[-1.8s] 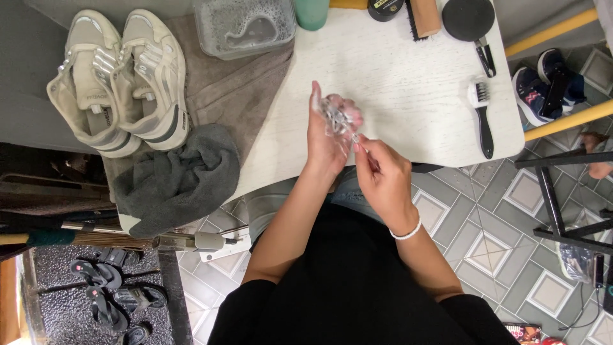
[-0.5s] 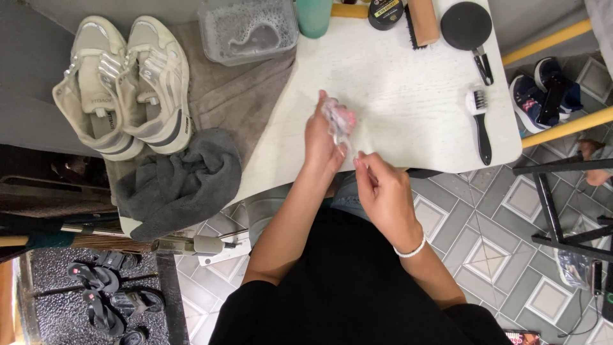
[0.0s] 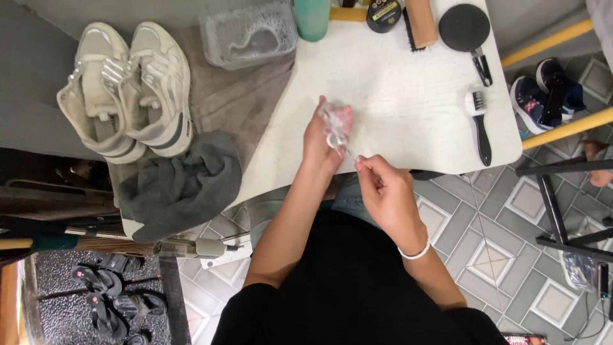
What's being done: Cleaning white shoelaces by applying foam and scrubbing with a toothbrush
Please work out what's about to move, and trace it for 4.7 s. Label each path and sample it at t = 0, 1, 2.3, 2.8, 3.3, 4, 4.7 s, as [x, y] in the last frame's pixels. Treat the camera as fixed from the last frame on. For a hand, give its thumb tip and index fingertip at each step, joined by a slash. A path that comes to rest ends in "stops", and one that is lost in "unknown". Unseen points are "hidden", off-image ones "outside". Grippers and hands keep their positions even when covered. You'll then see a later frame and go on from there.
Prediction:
white shoelaces: [332, 127] [332, 121] [335, 127] [330, 125] [326, 127] [325, 115] [331, 124]
clear toothbrush: [352, 157] [348, 157] [351, 155] [357, 143] [340, 151] [347, 151] [348, 155]
left hand: [324, 97]/[334, 110] [316, 89]/[331, 104] [320, 96]/[332, 117] [319, 97]/[332, 110] [313, 93]/[327, 97] [312, 85]/[330, 87] [322, 97]/[339, 91]
right hand: [360, 165]/[358, 177] [351, 169]/[351, 175] [356, 162]/[354, 171] [363, 154]/[360, 161] [346, 159]/[345, 169] [352, 159]/[352, 174] [353, 160]/[352, 174]

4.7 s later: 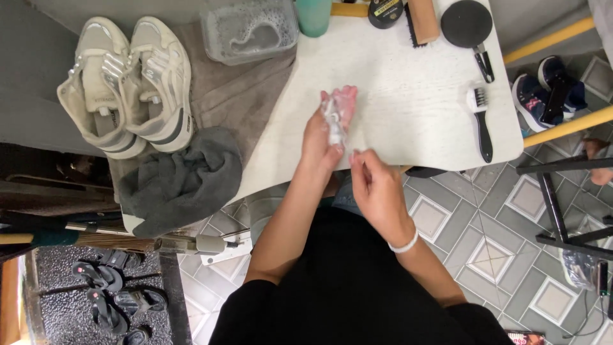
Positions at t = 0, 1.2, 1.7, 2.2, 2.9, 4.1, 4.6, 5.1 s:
white shoelaces: [333, 121] [332, 121] [306, 114] [321, 113] [328, 111] [349, 77] [338, 89] [344, 92]
clear toothbrush: [350, 151] [348, 149] [383, 116] [365, 134] [381, 128] [372, 135] [376, 136] [388, 104]
left hand: [324, 94]/[341, 88] [322, 93]/[332, 106] [291, 87]/[306, 120] [313, 88]/[322, 107] [325, 80]/[324, 107] [362, 31]/[335, 84] [340, 56]/[332, 79] [346, 67]/[335, 84]
right hand: [355, 157]/[354, 171] [355, 156]/[352, 164] [388, 124]/[387, 128] [374, 149]/[371, 146] [387, 138]/[386, 137] [375, 145]/[375, 146] [378, 143]/[378, 144] [396, 116]/[392, 115]

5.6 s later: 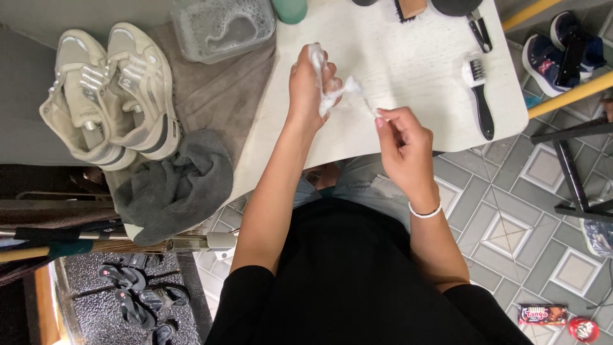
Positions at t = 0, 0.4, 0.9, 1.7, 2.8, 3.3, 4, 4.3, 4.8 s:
white shoelaces: [322, 84] [315, 85] [319, 81] [327, 74] [343, 100] [320, 103] [321, 86] [327, 95] [319, 113]
clear toothbrush: [371, 107] [358, 122] [363, 114] [370, 102] hidden [367, 101] stops
left hand: [322, 58]/[306, 74] [301, 44]/[299, 66] [360, 91]/[355, 98] [314, 47]/[323, 91] [343, 79]/[358, 68] [310, 73]/[319, 100] [316, 69]/[322, 54] [323, 71]/[330, 58] [300, 62]/[305, 100]
right hand: [380, 120]/[377, 121] [362, 133]/[358, 134] [365, 128]/[357, 132] [373, 109]/[370, 106] [355, 91]/[348, 88] [352, 102]/[342, 93] [329, 117]/[326, 103] [334, 111]/[339, 96] [321, 126]/[320, 120]

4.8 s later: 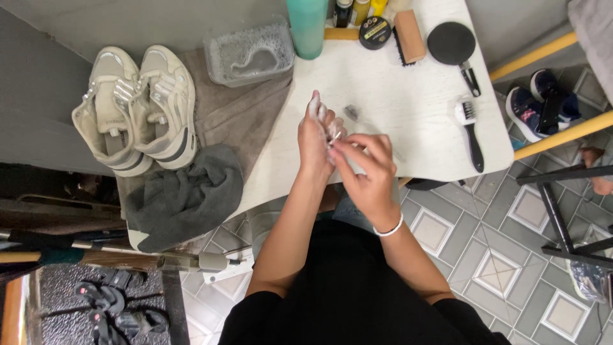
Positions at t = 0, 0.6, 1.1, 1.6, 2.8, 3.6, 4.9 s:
white shoelaces: [331, 137] [324, 136] [340, 127] [331, 137] [328, 120] [327, 125] [338, 131]
clear toothbrush: [369, 130] [369, 130] [369, 130] [369, 130] [381, 124] [358, 150] [357, 142]
left hand: [316, 92]/[319, 125] [308, 92]/[318, 118] [333, 97]/[336, 97] [312, 82]/[324, 110] [322, 75]/[320, 109] [293, 85]/[309, 117] [322, 92]/[347, 106]
right hand: [333, 149]/[333, 143] [356, 137]/[354, 132] [352, 137]/[353, 127] [351, 137]/[349, 131] [390, 136]/[385, 133] [368, 159]/[362, 164] [361, 147]/[357, 157]

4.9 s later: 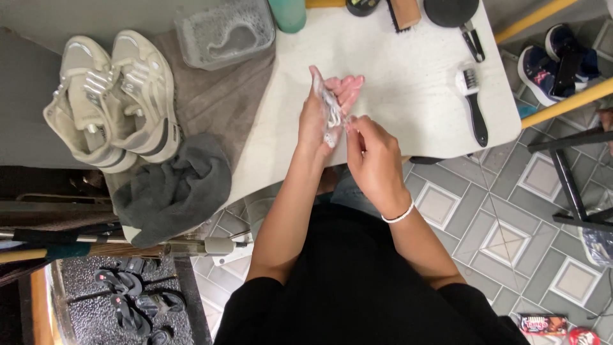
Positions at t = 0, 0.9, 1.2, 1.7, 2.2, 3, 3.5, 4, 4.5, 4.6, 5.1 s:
white shoelaces: [331, 109] [328, 107] [327, 107] [334, 110] [326, 106] [320, 106] [321, 101] [313, 103] [314, 113] [310, 113] [316, 111]
clear toothbrush: [349, 122] [345, 124] [343, 125] [348, 123] [346, 136] [378, 116] [373, 119] [375, 117] [365, 123] stops
left hand: [311, 68]/[339, 81] [307, 66]/[334, 81] [306, 65]/[332, 80] [313, 68]/[341, 84] [308, 63]/[330, 75] [316, 83]/[329, 78] [333, 94]/[333, 94] [329, 91]/[335, 88] [328, 94]/[332, 92] [324, 90]/[331, 95] [333, 98]/[339, 94]
right hand: [354, 126]/[350, 137] [348, 130]/[344, 136] [348, 132]/[344, 142] [352, 125]/[350, 137] [354, 142]/[354, 153] [386, 127]/[381, 129] [380, 130]/[376, 132] [384, 128]/[376, 130] [374, 135]/[368, 128] stops

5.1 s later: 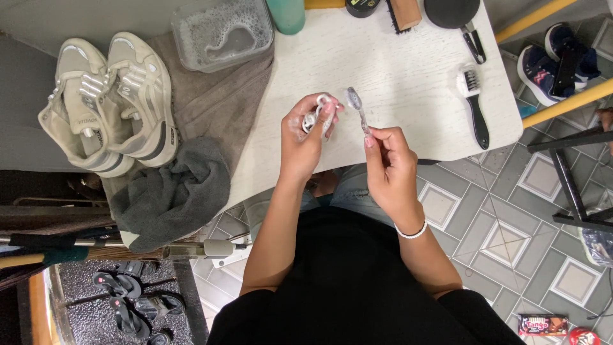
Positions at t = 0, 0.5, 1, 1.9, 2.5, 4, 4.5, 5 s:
white shoelaces: [314, 117] [314, 119] [319, 117] [314, 118] [320, 118] [327, 115] [325, 110] [318, 108]
clear toothbrush: [364, 123] [363, 124] [353, 129] [363, 124] [355, 124] [351, 122] [355, 129] [360, 124]
left hand: [331, 103]/[337, 99] [331, 105]/[336, 101] [330, 104]/[335, 108] [331, 105]/[334, 99] [328, 104]/[336, 102] [338, 103]/[343, 100] [334, 98]/[338, 95] [306, 86]/[321, 92]
right hand: [372, 140]/[367, 137] [372, 140]/[367, 137] [360, 143]/[355, 149] [373, 140]/[368, 141] [363, 140]/[357, 144] [354, 136]/[353, 144] [360, 142]/[355, 149] [355, 140]/[358, 137]

